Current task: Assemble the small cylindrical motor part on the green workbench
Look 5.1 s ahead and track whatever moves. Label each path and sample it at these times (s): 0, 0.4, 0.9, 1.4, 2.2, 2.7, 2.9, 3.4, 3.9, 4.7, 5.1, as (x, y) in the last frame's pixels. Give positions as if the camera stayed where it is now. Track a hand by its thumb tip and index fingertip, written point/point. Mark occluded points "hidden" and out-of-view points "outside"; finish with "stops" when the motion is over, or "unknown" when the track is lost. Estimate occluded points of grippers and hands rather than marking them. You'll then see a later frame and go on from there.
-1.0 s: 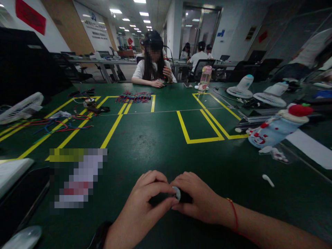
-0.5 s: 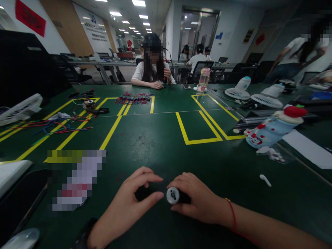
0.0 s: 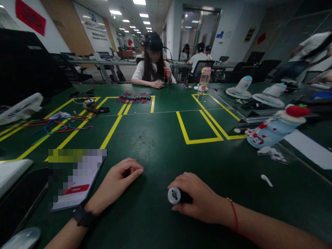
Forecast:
small dark metal ring: (174, 194) (174, 194) (173, 194) (161, 198) (160, 199) (171, 193) (175, 194) (174, 195) (174, 195) (163, 194) (160, 196)
left hand: (142, 170)/(143, 172) (150, 181)/(151, 177) (169, 193)/(175, 193) (161, 201)/(165, 199) (146, 187)/(148, 178) (167, 194)/(171, 193) (172, 196)/(176, 195) (145, 170)/(147, 169) (144, 169)/(145, 171) (161, 195)/(165, 196) (159, 194)/(163, 192)

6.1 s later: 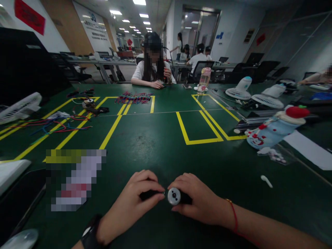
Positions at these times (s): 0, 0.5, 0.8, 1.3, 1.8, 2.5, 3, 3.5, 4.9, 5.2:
small dark metal ring: (164, 193) (174, 196) (174, 196) (174, 196) (175, 195) (162, 198) (161, 199) (165, 198) (174, 196) (174, 196)
left hand: (163, 195)/(166, 195) (171, 198)/(177, 196) (147, 171)/(148, 173) (147, 175)/(147, 173) (171, 197)/(178, 196) (159, 198)/(164, 197) (142, 171)/(145, 170) (164, 201)/(167, 200) (143, 167)/(144, 166) (167, 198)/(168, 190)

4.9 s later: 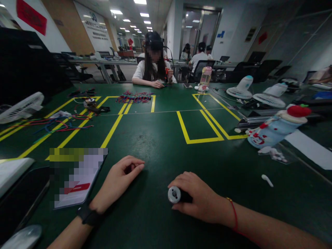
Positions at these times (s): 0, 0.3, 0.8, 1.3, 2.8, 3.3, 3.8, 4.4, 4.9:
small dark metal ring: (174, 194) (174, 194) (168, 191) (160, 195) (173, 192) (174, 193) (174, 193) (161, 197) (160, 198)
left hand: (144, 166)/(145, 165) (167, 196)/(168, 188) (164, 191)/(169, 192) (158, 195)/(162, 190) (170, 196)/(176, 185) (139, 161)/(142, 161) (168, 195)/(174, 186) (160, 197)/(165, 198) (144, 171)/(148, 170)

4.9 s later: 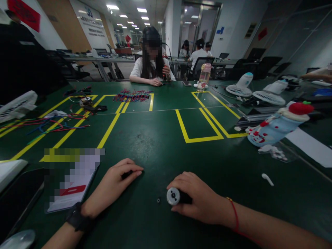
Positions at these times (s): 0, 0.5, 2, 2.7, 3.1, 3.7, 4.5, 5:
small dark metal ring: (158, 201) (158, 201) (158, 201) (171, 193) (157, 199) (156, 200) (166, 193) (172, 195)
left hand: (141, 173)/(145, 171) (153, 201)/(156, 190) (136, 161)/(137, 162) (166, 193)/(172, 193) (156, 199)/(161, 200) (136, 169)/(141, 167) (163, 192)/(169, 191) (170, 196)/(175, 196)

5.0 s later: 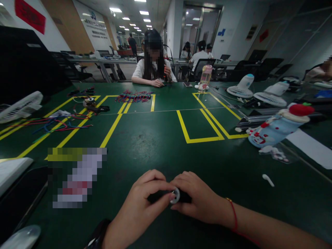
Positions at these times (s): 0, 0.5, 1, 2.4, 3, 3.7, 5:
small dark metal ring: (174, 192) (174, 194) (174, 194) (159, 197) (158, 192) (172, 196) (173, 194)
left hand: (173, 193)/(177, 193) (169, 193)/(174, 177) (144, 167)/(148, 167) (160, 199)/(161, 197) (144, 173)/(147, 171) (169, 197)/(174, 194) (170, 197)/(174, 187)

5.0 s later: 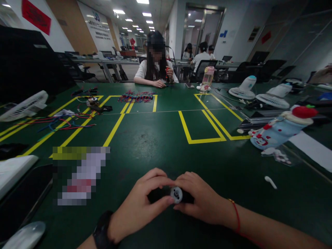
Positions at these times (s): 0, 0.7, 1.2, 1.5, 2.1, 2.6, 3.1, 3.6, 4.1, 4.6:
small dark metal ring: (176, 194) (160, 196) (160, 196) (160, 196) (176, 193) (176, 195) (176, 195) (177, 193) (158, 193) (163, 199)
left hand: (172, 196)/(177, 186) (159, 196)/(162, 196) (146, 171)/(150, 169) (153, 193)/(156, 184) (175, 194)/(181, 191) (152, 171)/(156, 168) (146, 169)/(148, 167) (174, 196)/(181, 194) (155, 194)/(160, 193) (160, 198)/(166, 197)

